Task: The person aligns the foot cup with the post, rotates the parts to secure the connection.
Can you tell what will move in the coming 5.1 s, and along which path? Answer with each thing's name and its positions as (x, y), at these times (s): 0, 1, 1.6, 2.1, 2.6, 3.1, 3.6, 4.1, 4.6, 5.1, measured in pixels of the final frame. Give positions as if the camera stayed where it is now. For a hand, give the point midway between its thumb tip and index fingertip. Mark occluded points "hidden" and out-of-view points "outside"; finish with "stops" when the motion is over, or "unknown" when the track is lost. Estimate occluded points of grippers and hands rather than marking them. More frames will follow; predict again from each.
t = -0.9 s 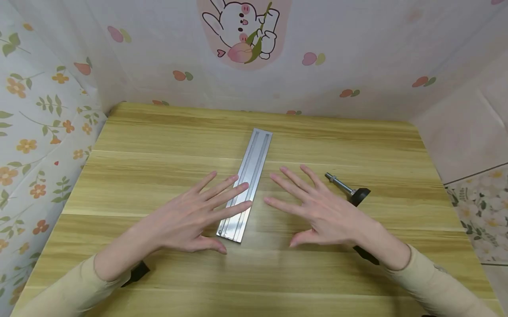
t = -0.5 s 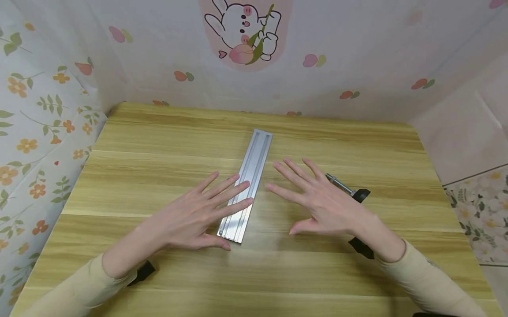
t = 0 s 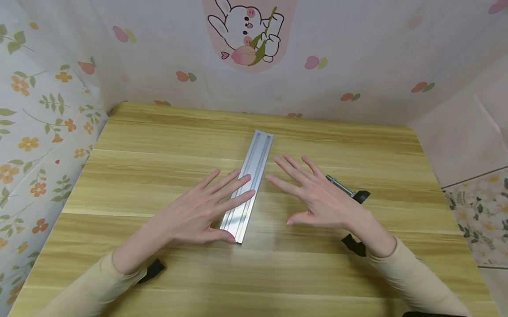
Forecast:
left hand: (247, 218) (250, 199) (248, 192) stops
right hand: (280, 200) (270, 168) (269, 154) (266, 148) stops

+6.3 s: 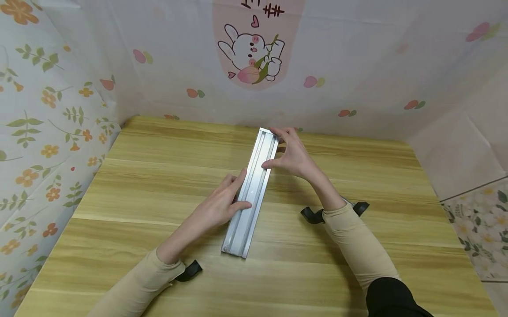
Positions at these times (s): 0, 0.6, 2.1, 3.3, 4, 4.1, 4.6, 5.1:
silver aluminum post: (252, 191) (259, 186) (271, 172) (275, 163) (277, 158) stops
left hand: (251, 186) (254, 180) (262, 176) (267, 171) (269, 167) stops
right hand: (269, 146) (275, 134) (291, 121) (294, 126) (295, 129) stops

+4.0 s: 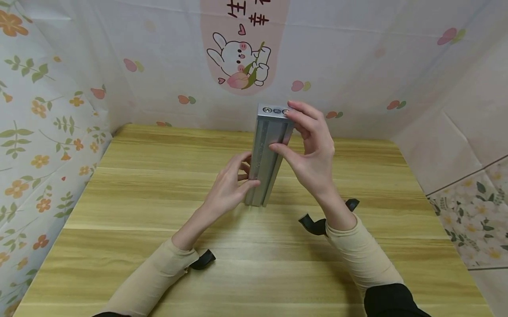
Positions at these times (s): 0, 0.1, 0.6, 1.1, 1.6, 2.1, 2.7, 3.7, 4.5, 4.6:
right hand: (282, 130) (282, 130) (283, 132) (284, 133) (285, 134) (290, 137) (298, 147) (318, 172) (335, 188) (336, 191)

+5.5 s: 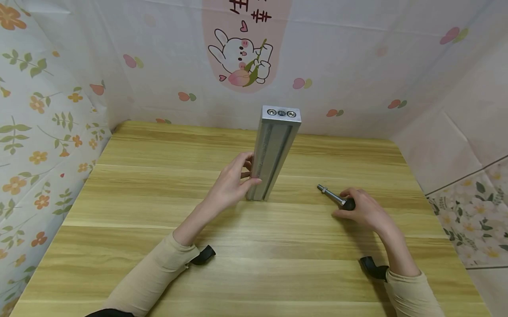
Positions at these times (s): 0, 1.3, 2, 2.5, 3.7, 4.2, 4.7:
black foot cup with threaded bolt: (341, 201) (343, 195) (336, 184) (335, 177) (337, 138) (346, 123) (355, 105)
right hand: (339, 205) (346, 197) (344, 180) (343, 169) (343, 126) (350, 109) (356, 88)

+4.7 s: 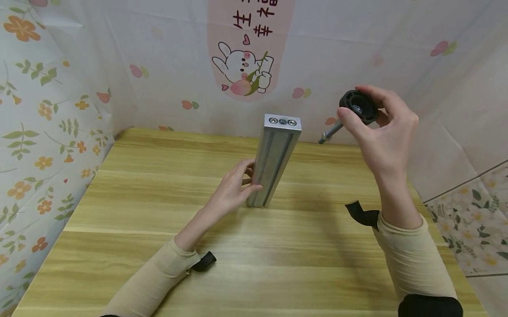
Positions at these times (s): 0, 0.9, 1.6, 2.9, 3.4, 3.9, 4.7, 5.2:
black foot cup with threaded bolt: (352, 113) (342, 78) (323, 67) (303, 74) stops
right hand: (353, 98) (343, 59) (321, 45) (298, 55) (310, 50) (304, 53) (310, 52) (301, 54)

